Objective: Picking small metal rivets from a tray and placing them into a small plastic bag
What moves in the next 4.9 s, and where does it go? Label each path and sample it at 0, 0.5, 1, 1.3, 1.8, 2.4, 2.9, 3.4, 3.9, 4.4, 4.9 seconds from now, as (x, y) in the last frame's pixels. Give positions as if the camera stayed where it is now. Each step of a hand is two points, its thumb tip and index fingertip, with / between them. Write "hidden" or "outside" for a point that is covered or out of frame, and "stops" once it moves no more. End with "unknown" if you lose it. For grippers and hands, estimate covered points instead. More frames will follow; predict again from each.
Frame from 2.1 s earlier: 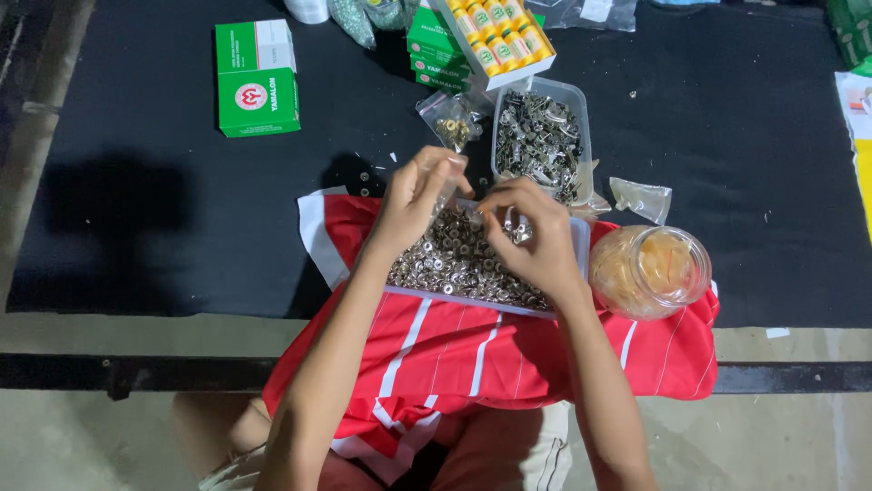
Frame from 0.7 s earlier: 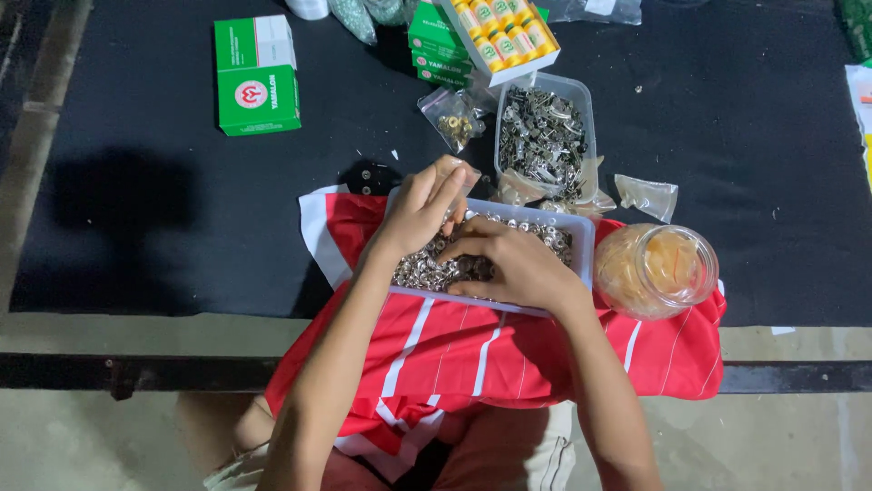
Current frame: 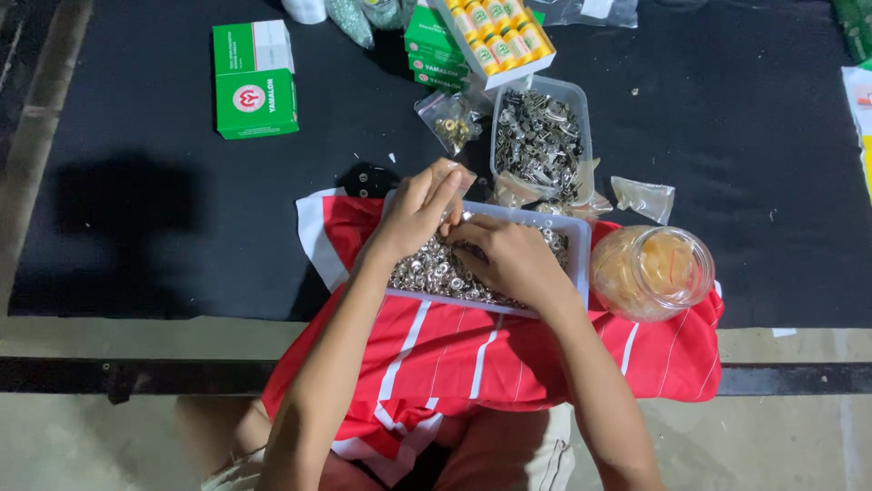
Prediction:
small clear plastic bag: (459, 179) (442, 196) (439, 199) (440, 198) (442, 198) (437, 197) (438, 197) (442, 196) (446, 203) (452, 209) (456, 215)
left hand: (457, 176)/(471, 183) (484, 215)/(475, 190) (480, 204)/(476, 190) (480, 211)/(475, 192) (477, 209)/(473, 197) (474, 205)/(474, 200) (470, 207)/(474, 198) (476, 211)/(477, 198) (483, 218)/(478, 202) (490, 233)/(481, 213) (493, 252)/(483, 223)
right hand: (458, 256)/(454, 244) (479, 208)/(480, 189) (494, 203)/(482, 185) (489, 205)/(479, 184) (487, 208)/(486, 188) (486, 213)/(482, 200) (485, 214)/(481, 200) (478, 206)/(477, 189) (484, 206)/(483, 191) (497, 201)/(503, 190) (475, 217)/(473, 212)

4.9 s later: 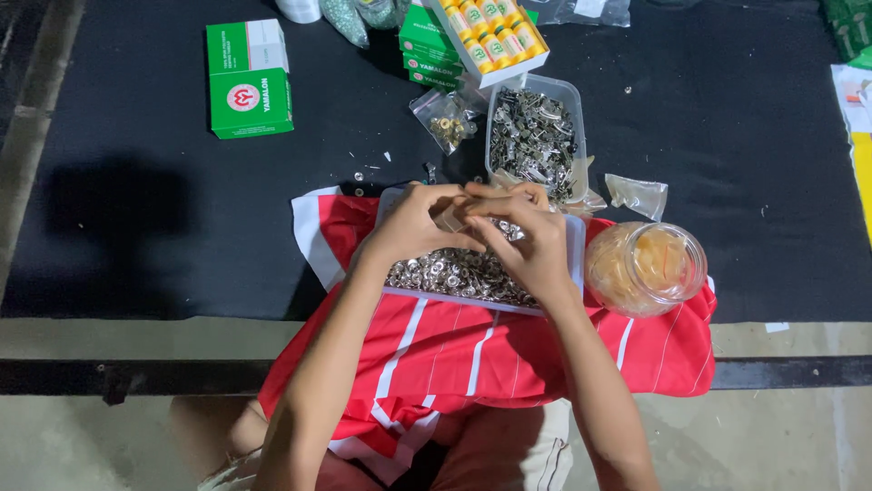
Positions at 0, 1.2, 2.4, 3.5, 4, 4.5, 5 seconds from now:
small clear plastic bag: (451, 214) (424, 158) (443, 180) (426, 179) (429, 183) stops
left hand: (488, 250)/(478, 222) (439, 163)/(454, 141) (467, 191)/(470, 168) (463, 191)/(462, 183) (460, 193)/(460, 184) (462, 197)/(461, 189) (463, 199)/(462, 187)
right hand: (469, 216)/(467, 210) (433, 283)/(428, 255) (448, 241)/(438, 233) (483, 205)/(476, 188) (475, 211)/(474, 185) (472, 215)/(486, 175) (470, 218)/(473, 178)

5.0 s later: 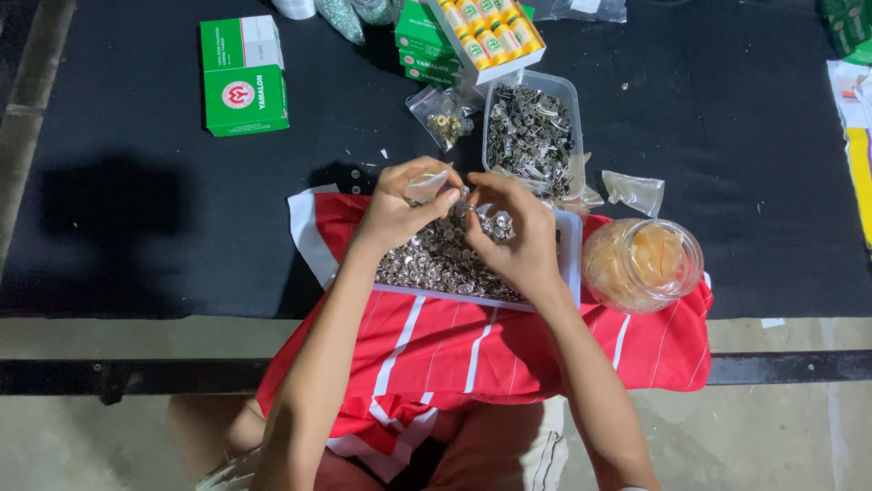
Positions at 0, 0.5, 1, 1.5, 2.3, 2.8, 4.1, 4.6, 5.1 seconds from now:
small clear plastic bag: (425, 185) (432, 191) (436, 193) (446, 202) (446, 204) (447, 174) (443, 243) (436, 239) (448, 251)
pinch of silver rivets: (465, 199) (469, 194) (479, 188) hidden hidden hidden hidden hidden hidden
left hand: (461, 195)/(460, 183) (464, 199)/(463, 188) (467, 204)/(466, 187) (481, 223)/(469, 202) (477, 229)/(479, 210) (460, 185)/(464, 176) (461, 265)/(443, 224) (467, 258)/(446, 227) (464, 278)/(464, 235)
right hand: (467, 214)/(470, 174) (471, 207)/(472, 182) (485, 195)/(489, 181) (475, 203)/(470, 192) (472, 216)/(466, 196) (466, 224)/(467, 212) (495, 241)/(495, 231) (498, 240)/(496, 233) (477, 257)/(472, 250)

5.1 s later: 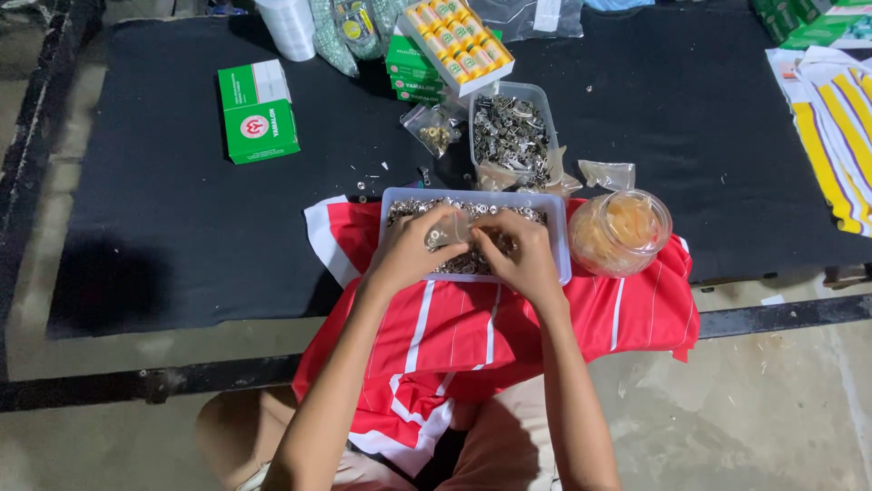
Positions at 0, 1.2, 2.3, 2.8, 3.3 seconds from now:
small clear plastic bag: (448, 229) (434, 205) (438, 219) stops
left hand: (464, 251)/(461, 214) (460, 222)/(432, 202) (439, 226)/(446, 216) (453, 225)/(450, 207) (442, 229)/(449, 210)
right hand: (474, 230)/(468, 225) (477, 213)/(472, 207) (456, 230)/(448, 211) (459, 222)/(453, 203) (463, 219)/(458, 207)

